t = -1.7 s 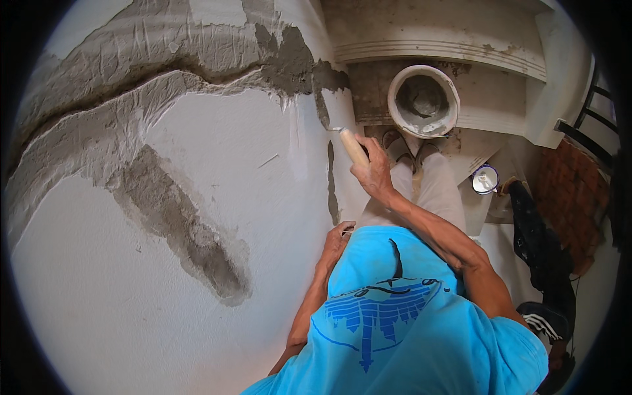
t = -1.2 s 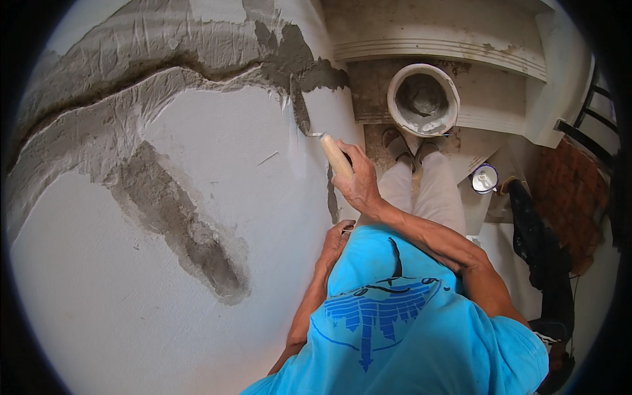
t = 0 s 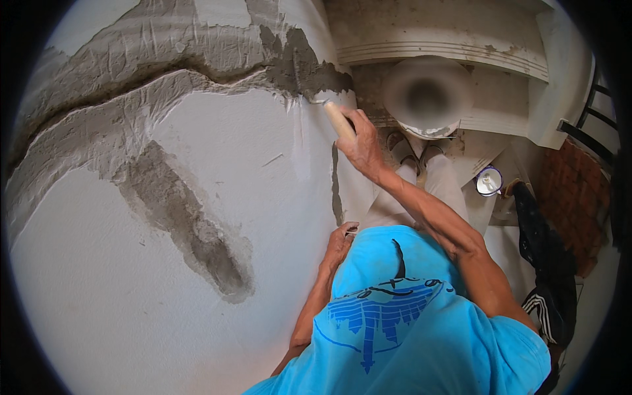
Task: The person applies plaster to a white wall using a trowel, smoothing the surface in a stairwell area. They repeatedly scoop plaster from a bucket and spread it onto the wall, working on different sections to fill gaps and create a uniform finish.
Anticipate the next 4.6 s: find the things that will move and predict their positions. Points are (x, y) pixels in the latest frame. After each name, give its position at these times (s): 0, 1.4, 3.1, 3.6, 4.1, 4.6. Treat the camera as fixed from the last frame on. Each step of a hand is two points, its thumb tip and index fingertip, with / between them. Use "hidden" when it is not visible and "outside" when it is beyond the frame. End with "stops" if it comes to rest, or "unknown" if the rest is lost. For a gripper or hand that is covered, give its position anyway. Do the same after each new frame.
pointed trowel with wooden handle: (315, 100) (304, 114) (329, 99) (329, 99) (307, 104) (302, 98)
right hand: (342, 141)/(342, 111) (344, 155)/(343, 123) (350, 135)/(353, 112) (353, 138)/(354, 113) (344, 141)/(342, 113) (337, 140)/(336, 108)

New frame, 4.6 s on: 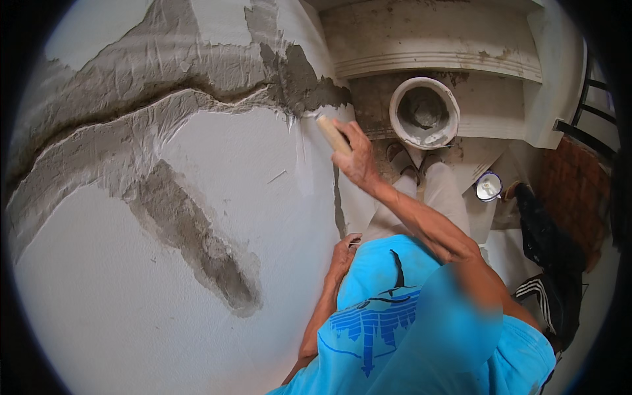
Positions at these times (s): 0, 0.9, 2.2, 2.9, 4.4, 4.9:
pointed trowel with wooden handle: (303, 115) (366, 139) (469, 111) (445, 114) (376, 201) (404, 153)
left hand: (354, 247)/(360, 235) (356, 239)/(362, 224) (223, 295)/(184, 338) (229, 221)/(160, 259) (204, 394)/outside (209, 392)/outside
right hand: (339, 154)/(336, 123) (408, 190)/(398, 147) (493, 147)/(488, 136) (486, 159)/(468, 136) (433, 239)/(401, 228) (438, 195)/(421, 172)

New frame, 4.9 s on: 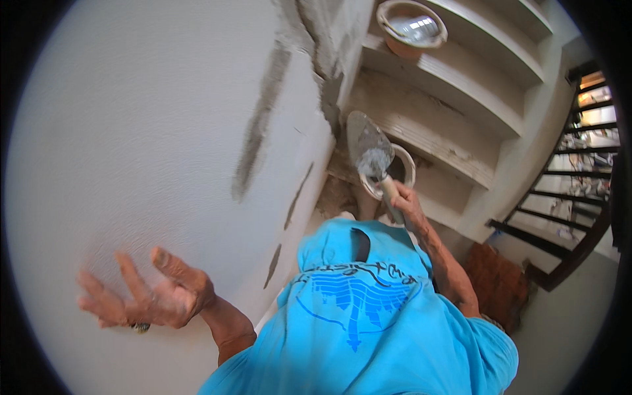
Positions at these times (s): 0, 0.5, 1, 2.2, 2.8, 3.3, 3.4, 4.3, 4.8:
pointed trowel with wooden handle: (376, 168) (391, 186) (389, 186) (384, 186) (385, 189) (376, 177) (365, 171) (299, 179) (295, 173)
left hand: (147, 249)/(119, 252) (143, 238)/(106, 246) (143, 233)/(80, 255) (137, 234)/(68, 261) (138, 248)/(79, 266) (149, 234)/(90, 254) (150, 233)/(95, 249) (158, 316)/(114, 335) (158, 318)/(123, 339)
right hand: (390, 201)/(380, 189) (413, 197)/(414, 192) (403, 181)/(404, 184) (400, 194)/(397, 186) (403, 199)/(400, 190) (403, 200)/(388, 192) (390, 205)/(376, 192) (326, 214)/(325, 188) (320, 209)/(321, 183)

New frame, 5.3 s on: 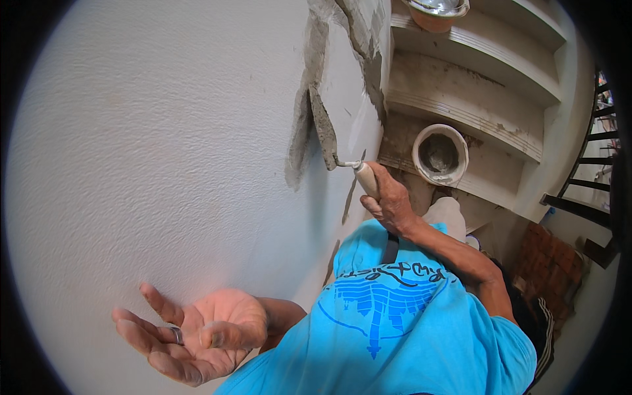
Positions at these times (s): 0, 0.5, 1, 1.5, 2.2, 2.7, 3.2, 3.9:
pointed trowel with wooden handle: (334, 157) (329, 162) (338, 149) (340, 166) (335, 147) (332, 149) (333, 149) (330, 182)
left hand: (195, 329)/(152, 352) (194, 328)/(157, 341) (197, 325)/(158, 333) (195, 327)/(156, 332) (194, 326)/(152, 317) (194, 325)/(151, 311) stops
right hand: (366, 198)/(365, 164) (355, 213)/(356, 175) (368, 192)/(369, 159) (368, 204)/(371, 173) (367, 190)/(368, 161) (365, 192)/(365, 162) (367, 190)/(366, 161) (365, 205)/(362, 184)

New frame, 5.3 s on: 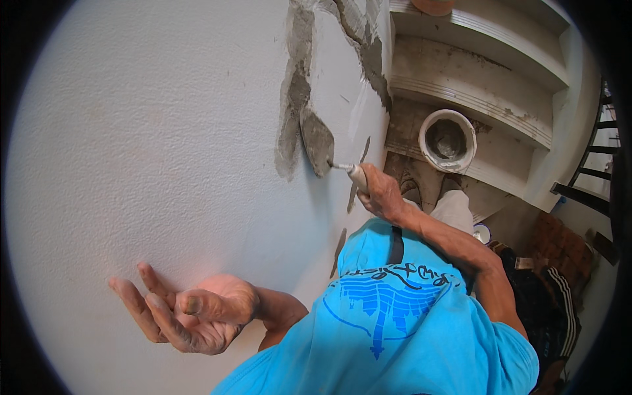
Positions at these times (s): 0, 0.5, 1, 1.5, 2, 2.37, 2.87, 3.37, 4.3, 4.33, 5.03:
pointed trowel with wooden handle: (328, 160) (325, 165) (320, 172) (319, 146) (322, 167) (323, 137) (359, 142) (472, 158) (480, 176) (481, 179) (484, 170)
left hand: (182, 311)/(143, 286) (177, 300)/(148, 282) (175, 295)/(149, 277) (180, 300)/(147, 277) (175, 290)/(153, 272) (171, 284)/(151, 267) (198, 268)/(142, 240) (308, 100)/(277, 56) (399, 176)/(404, 162) (398, 178)/(403, 164) (406, 108)/(406, 105)
right hand: (365, 190)/(361, 170) (362, 190)/(359, 170) (363, 194)/(359, 176) (360, 175)/(358, 156) (363, 186)/(359, 170) (361, 172)/(360, 153) (399, 174)/(397, 154) (467, 183)/(477, 171) (468, 198)/(465, 195) (470, 199)/(466, 197) (464, 183)/(460, 182)

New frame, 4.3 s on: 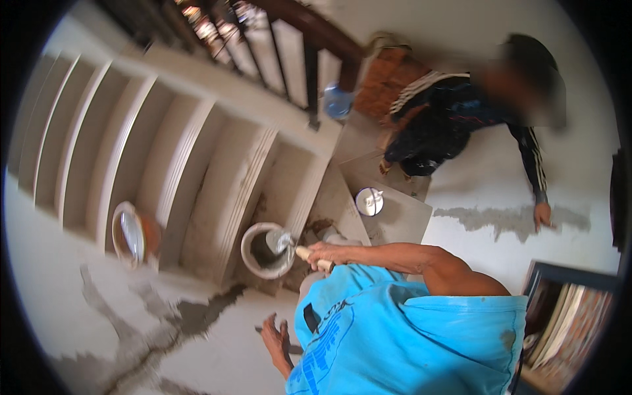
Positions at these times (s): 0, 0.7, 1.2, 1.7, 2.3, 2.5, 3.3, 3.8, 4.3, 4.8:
pointed trowel with wooden handle: (290, 246) (286, 235) (287, 236) (292, 241) (287, 244) (286, 248) (281, 242) (282, 238) (276, 239) (273, 245)
left hand: (285, 322)/(275, 315) (235, 293)/(232, 290) (246, 293)/(244, 292) (253, 290)/(251, 287) (305, 312)/(298, 310) (315, 304)/(310, 303) (337, 274)/(326, 285) (336, 274)/(326, 284) stops
right hand: (307, 261)/(307, 260) (296, 258)/(297, 257) (295, 258)/(298, 259) (306, 260)/(309, 257) (311, 237)/(304, 231) (299, 231)/(295, 229) (270, 233)/(271, 230) (270, 233)/(270, 232) (269, 228)/(266, 230) (275, 220)/(273, 227)

